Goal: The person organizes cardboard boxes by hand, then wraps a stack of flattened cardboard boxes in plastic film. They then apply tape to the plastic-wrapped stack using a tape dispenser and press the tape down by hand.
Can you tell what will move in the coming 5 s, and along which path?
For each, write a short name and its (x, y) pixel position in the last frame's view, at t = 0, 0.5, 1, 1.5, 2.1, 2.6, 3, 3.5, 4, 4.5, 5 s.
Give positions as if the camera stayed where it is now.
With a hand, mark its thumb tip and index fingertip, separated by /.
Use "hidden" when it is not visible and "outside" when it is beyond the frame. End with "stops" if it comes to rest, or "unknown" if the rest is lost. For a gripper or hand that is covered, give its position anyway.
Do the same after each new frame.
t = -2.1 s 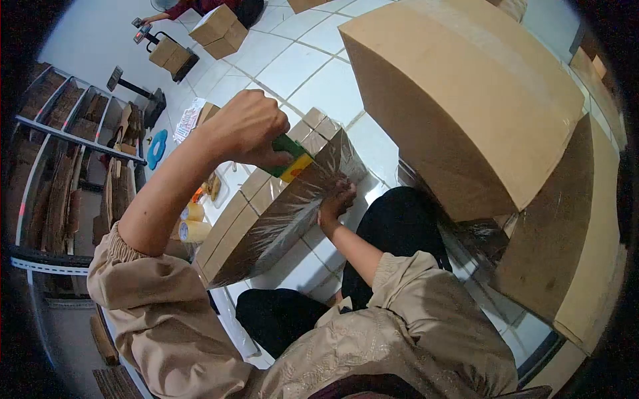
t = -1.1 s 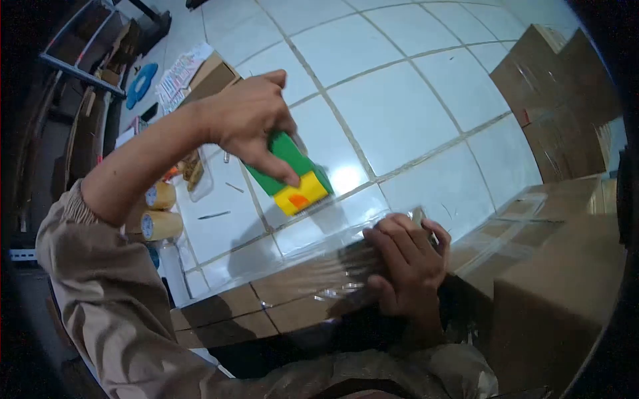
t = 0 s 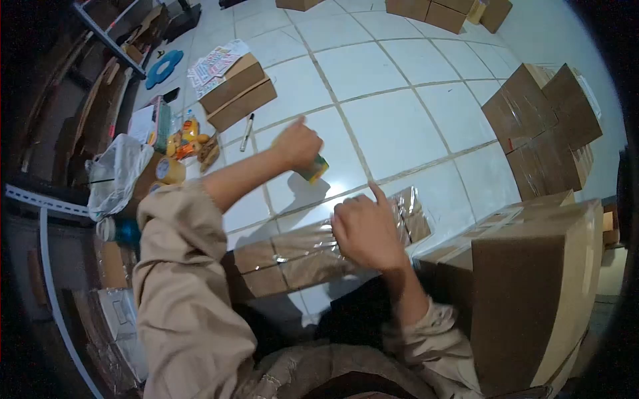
green and yellow tape dispenser: (313, 168) (206, 337) outside (260, 398) (280, 387) (281, 361) (257, 342) (236, 242) (267, 213) (226, 198) (174, 360)
plastic-wrapped stack of flattened cardboard: (324, 249) (296, 261) (296, 261) (296, 261) (296, 261) (296, 261) (296, 261) (283, 265) (298, 250) (285, 258) (286, 255)
left hand: (316, 169)/(305, 154) (204, 348)/(166, 320) outside outside/(229, 390) (269, 388)/(247, 380) (273, 363)/(247, 351) (252, 345)/(226, 321) (225, 248)/(220, 207) (268, 220)/(260, 193) (226, 201)/(209, 189) (176, 371)/(150, 350)
right hand: (336, 224)/(341, 215) (274, 291)/(265, 246) (290, 396)/(279, 387) (294, 359)/(287, 354) (303, 268)/(305, 265) (305, 270)/(304, 263) (296, 298)/(335, 280) (270, 297)/(289, 239) (268, 288)/(269, 238) (225, 271)/(264, 257) (211, 348)/(200, 326)

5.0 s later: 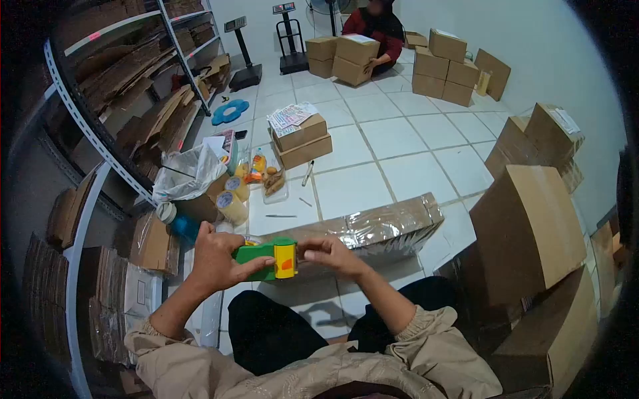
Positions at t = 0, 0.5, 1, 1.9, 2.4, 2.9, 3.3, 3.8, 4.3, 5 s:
green and yellow tape dispenser: (268, 259) (278, 295) (273, 304) (293, 251) (278, 269) (272, 268) (270, 266) (270, 258) (267, 253) (263, 210)
left hand: (269, 264)/(241, 255) (278, 304)/(252, 285) (270, 313)/(246, 293) (282, 248)/(267, 238) (271, 280)/(248, 260) (267, 279)/(243, 254) (261, 276)/(239, 251) (259, 266)/(239, 242) (259, 263)/(239, 238) (257, 214)/(248, 190)
right hand: (306, 252)/(293, 246) (315, 292)/(308, 287) (309, 307)/(307, 305) (291, 291)/(299, 288) (290, 285)/(290, 286) (324, 283)/(318, 281) (291, 291)/(296, 291) (305, 281)/(300, 281) (304, 271)/(295, 278) (293, 269)/(301, 231)

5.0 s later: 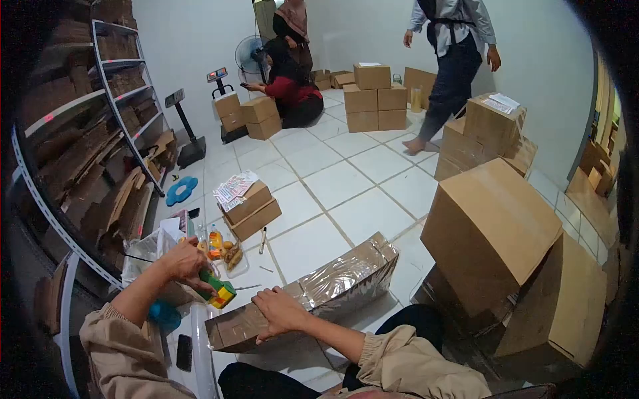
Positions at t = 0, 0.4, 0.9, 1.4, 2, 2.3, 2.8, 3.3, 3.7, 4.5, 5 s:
green and yellow tape dispenser: (217, 289) (227, 284) (240, 296) (207, 347) (217, 344) (217, 344) (217, 344) (217, 344) (217, 344) (217, 344) (229, 351)
plastic-wrapped stack of flattened cardboard: (308, 296) (298, 298) (295, 300) (296, 298) (304, 299) (299, 290) (312, 312) (311, 307) (313, 330) (295, 288) (298, 283)
left hand: (212, 295)/(200, 273) (224, 290)/(213, 273) (244, 298)/(237, 289) (216, 355)/(212, 346) (242, 352)/(237, 338) (241, 340)/(238, 326) (239, 325)/(248, 329) (243, 336)/(251, 337) (215, 332)/(225, 334) (188, 299)/(198, 299) (222, 355)/(217, 352)
right hand: (261, 338)/(259, 301) (262, 334)/(246, 295) (254, 339)/(244, 308) (255, 332)/(231, 301) (385, 281)/(379, 267) (376, 268)/(373, 258) (378, 277)/(376, 283) (376, 276)/(377, 281) (395, 286)/(396, 281) (279, 300)/(273, 264) (248, 304)/(242, 273)

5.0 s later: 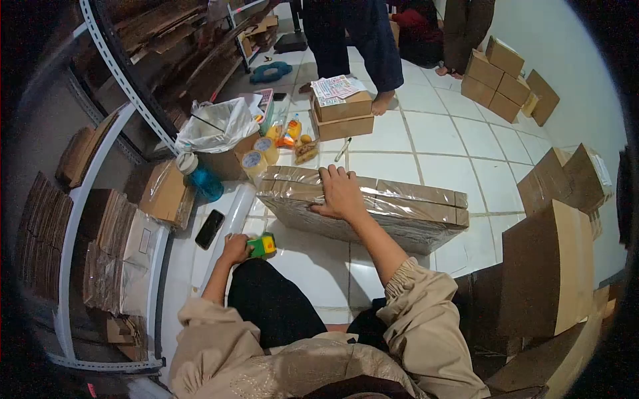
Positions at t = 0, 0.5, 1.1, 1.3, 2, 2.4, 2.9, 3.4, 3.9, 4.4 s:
green and yellow tape dispenser: (260, 245) (232, 237) (263, 276) (268, 278) (253, 263) (291, 227) (290, 227) (287, 284) (275, 235) (296, 265)
left hand: (251, 246)/(247, 242) (218, 238)/(222, 243) (250, 276)/(243, 277) (255, 278)/(248, 278) (247, 267)/(243, 276) (289, 232)/(283, 237) (291, 232)/(286, 238) (284, 278)/(278, 288) (273, 215)/(274, 221) (296, 256)/(288, 256)
right hand: (315, 208)/(326, 173) (313, 221)/(317, 171) (292, 256)/(283, 251) (296, 259)/(287, 253) (298, 126)/(303, 128) (320, 190)/(316, 191) (282, 191)/(270, 177) (281, 197)/(269, 180) (280, 203)/(259, 194) (337, 267)/(340, 263)

